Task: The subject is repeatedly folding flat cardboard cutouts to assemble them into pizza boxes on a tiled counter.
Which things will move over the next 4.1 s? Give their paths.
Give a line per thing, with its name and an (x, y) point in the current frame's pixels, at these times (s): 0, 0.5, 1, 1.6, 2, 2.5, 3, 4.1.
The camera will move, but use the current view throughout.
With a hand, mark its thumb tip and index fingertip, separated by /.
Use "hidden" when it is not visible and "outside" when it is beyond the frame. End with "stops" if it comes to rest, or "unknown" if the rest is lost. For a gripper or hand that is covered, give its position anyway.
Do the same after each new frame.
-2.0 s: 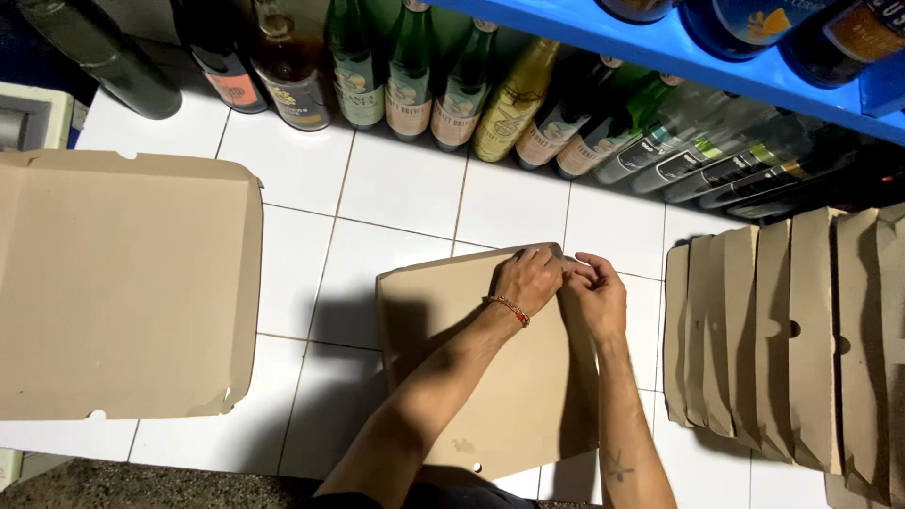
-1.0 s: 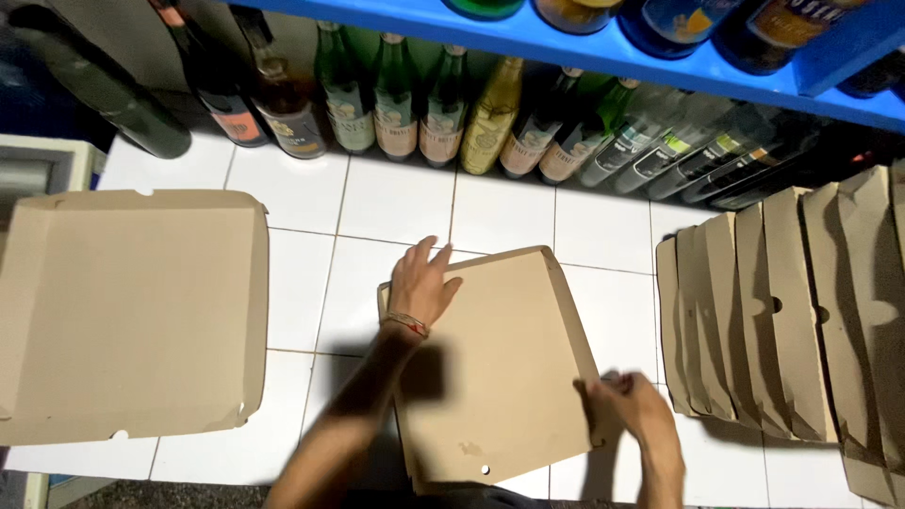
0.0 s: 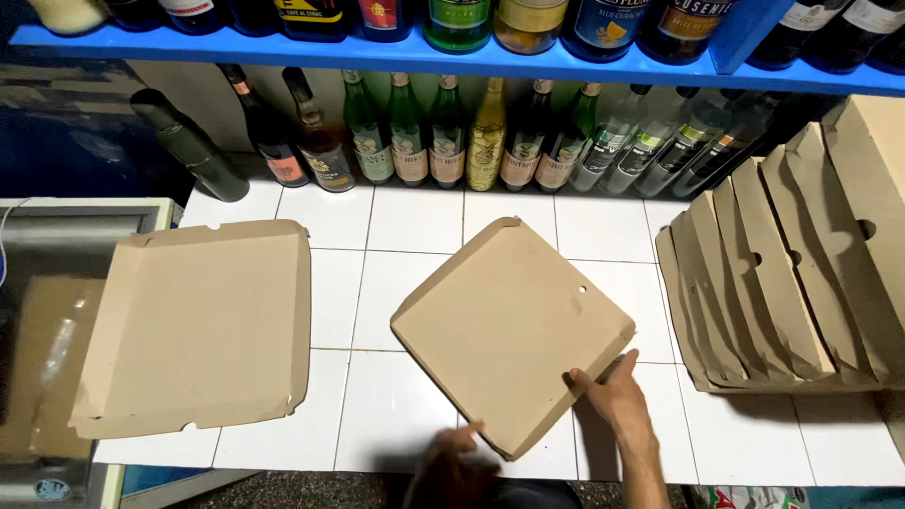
cardboard pizza box base with small round hole: (512, 336) (512, 364) (507, 362) stops
left hand: (496, 463)/(475, 417) (435, 386)/(422, 349) (421, 309)/(401, 274) (424, 299)/(417, 277) (416, 292)/(417, 287) (410, 289)/(413, 287) (422, 292)/(430, 291) (440, 289)/(439, 263)
right hand: (575, 370)/(621, 356) (600, 329)/(611, 300) (465, 292)/(462, 266) (430, 281)/(422, 270) (436, 281)/(430, 271) (442, 289)/(438, 287) (446, 293)/(438, 290) (569, 289)/(592, 274)

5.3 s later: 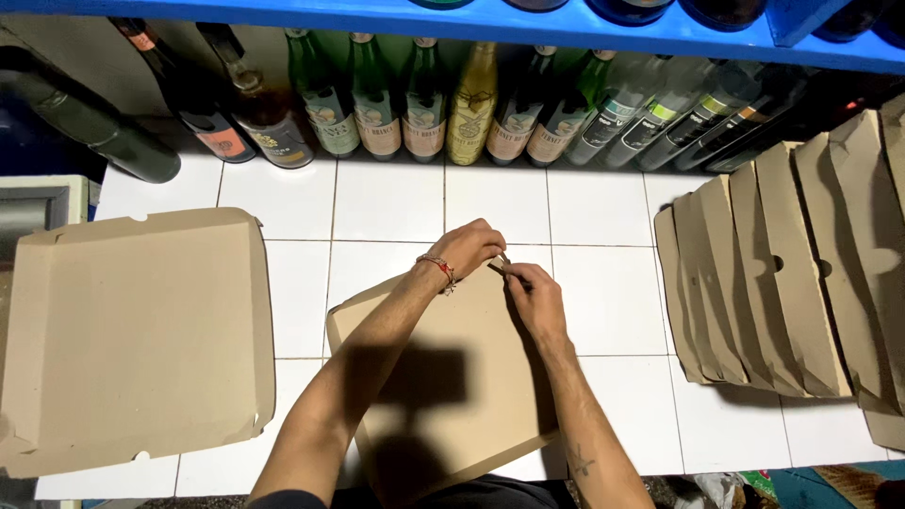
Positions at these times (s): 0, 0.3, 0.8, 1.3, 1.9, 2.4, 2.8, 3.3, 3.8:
cardboard pizza box base with small round hole: (445, 370) (444, 372) (440, 374) (439, 379) (450, 382) (466, 366) (494, 342) stops
cardboard pizza box lid with notched edges: (141, 339) (141, 339) (141, 339) (141, 339) (141, 339) (141, 339) (152, 337) (166, 335) (253, 321)
left hand: (500, 249)/(503, 251) (498, 254)/(500, 258) (499, 257)/(498, 258) (493, 265)/(496, 273) (413, 291)/(410, 274) (369, 386)/(365, 364) (282, 414)/(249, 393) (264, 427)/(279, 392) (356, 408)/(361, 394)
right hand: (512, 278)/(503, 269) (515, 284)/(509, 277) (511, 286)/(505, 280) (508, 287)/(503, 281) (518, 338)/(534, 320) (561, 364)/(562, 361) unknown

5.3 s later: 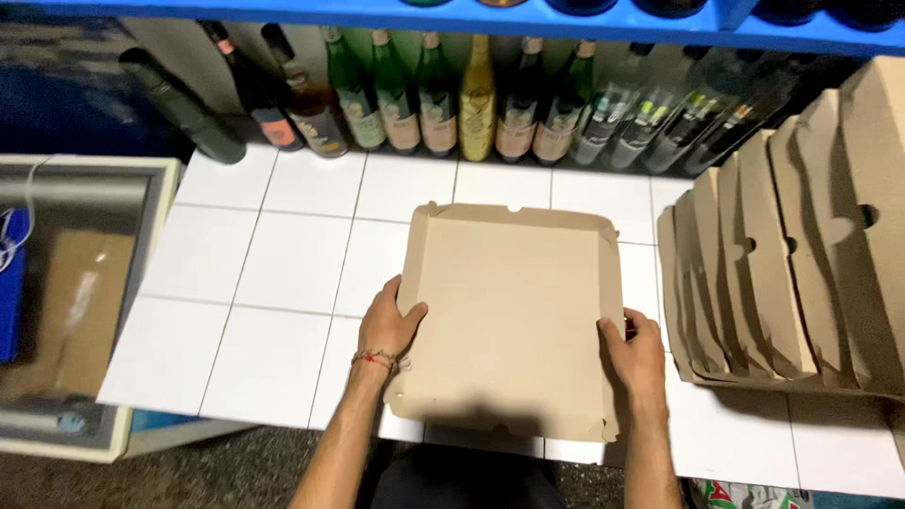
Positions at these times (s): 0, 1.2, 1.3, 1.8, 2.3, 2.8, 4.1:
cardboard pizza box lid with notched edges: (509, 322) (488, 308) (490, 310) (498, 309) (509, 308) (509, 308) (462, 313)
left hand: (428, 303)/(401, 277) (400, 201)/(402, 193) (399, 200)/(403, 195) (389, 202)/(406, 198) (392, 208)/(409, 212) (402, 225)/(406, 204) (535, 207)/(550, 184)
right hand: (603, 321)/(622, 314) (427, 203)/(428, 177) (426, 201)/(424, 186) (428, 202)/(426, 198) (422, 209)/(420, 207) (427, 202)/(424, 198) (557, 221)/(561, 201)

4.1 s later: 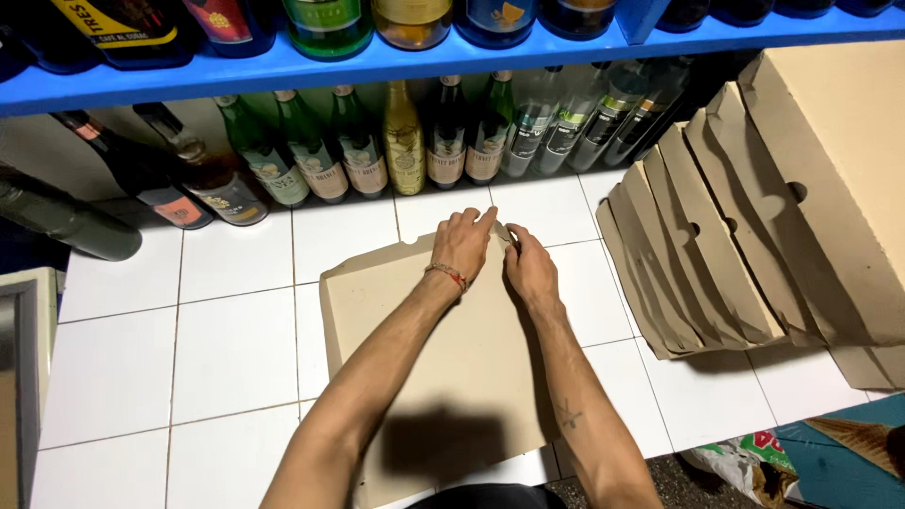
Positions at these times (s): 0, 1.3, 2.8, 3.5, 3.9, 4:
cardboard pizza box lid with notched edges: (438, 361) (438, 372) (439, 377) (435, 387) stops
left hand: (485, 236)/(494, 211) (487, 223)/(488, 221) (479, 242)/(496, 245) (488, 238)/(490, 251) (478, 243)/(487, 248) (459, 245)/(469, 238)
right hand: (511, 247)/(509, 226) (502, 252)/(508, 247) (507, 268)/(507, 261) (500, 266)/(501, 258) (505, 269)/(507, 257) (509, 283)/(516, 264)

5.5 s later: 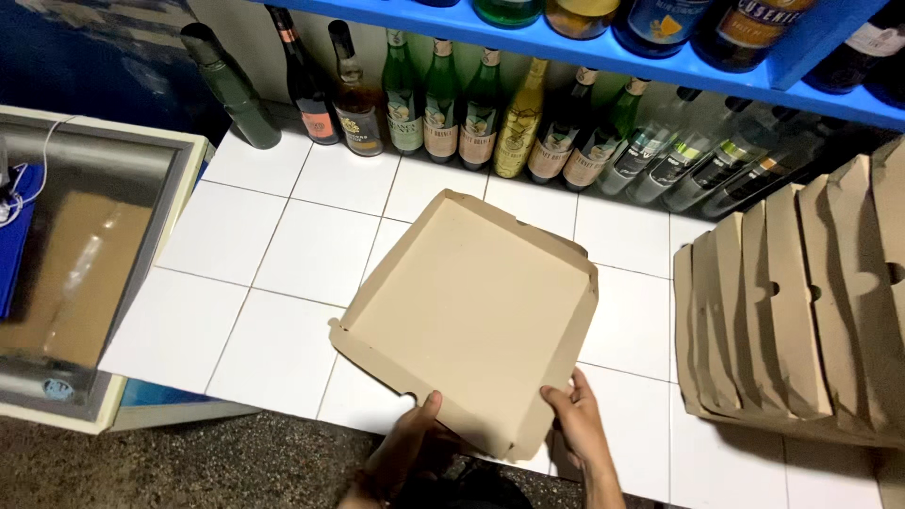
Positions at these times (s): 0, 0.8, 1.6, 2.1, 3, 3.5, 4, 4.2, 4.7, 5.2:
cardboard pizza box lid with notched edges: (467, 322) (495, 332) (494, 336) (460, 322) (464, 326) (460, 326) (463, 323) (462, 323) (456, 334) (460, 333)
left hand: (440, 395)/(467, 410) (418, 399)/(402, 364) (358, 267)/(379, 251) (385, 251)/(399, 213) (392, 210)/(404, 207) (400, 219)/(412, 210) (411, 214)/(419, 210) (411, 215)/(418, 210) (394, 228)/(401, 222) (540, 250)/(558, 234)
right hand: (546, 388)/(554, 362) (654, 353)/(594, 334) (528, 437)/(535, 419) (480, 441)/(469, 426) (434, 215)/(429, 207) (437, 228)/(421, 220) (436, 222)/(433, 208) (434, 225)/(427, 212) (563, 272)/(583, 265) (565, 278)/(578, 271)

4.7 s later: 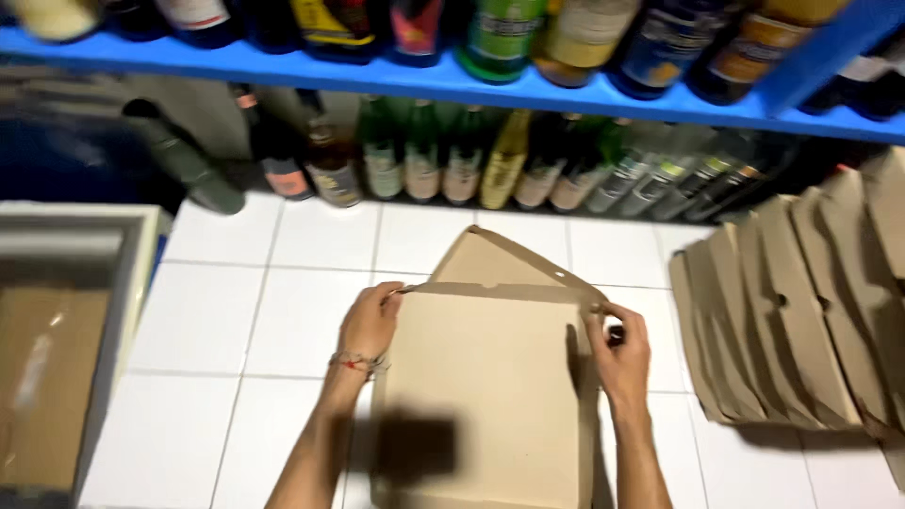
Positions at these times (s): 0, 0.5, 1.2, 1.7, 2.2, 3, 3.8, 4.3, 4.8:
cardboard pizza box lid with notched edges: (484, 400) (487, 397) (474, 403) (469, 408) (473, 410) (477, 407) (531, 361) (541, 331) (521, 341)
left hand: (397, 295)/(402, 285) (555, 298)/(569, 278) (561, 299)/(571, 312) (570, 304)/(565, 309) (568, 309)/(570, 313) (520, 299)/(531, 282) (374, 368)/(369, 330) (410, 282)/(428, 282) (453, 287)/(433, 289)
right hand: (582, 318)/(599, 306) (582, 320)/(591, 309) (578, 326)/(580, 318) (572, 325)/(575, 315) (580, 327)/(580, 317) (563, 356)/(574, 344) (651, 397)/(661, 417) (653, 411)/(647, 404) (598, 373)/(598, 366)

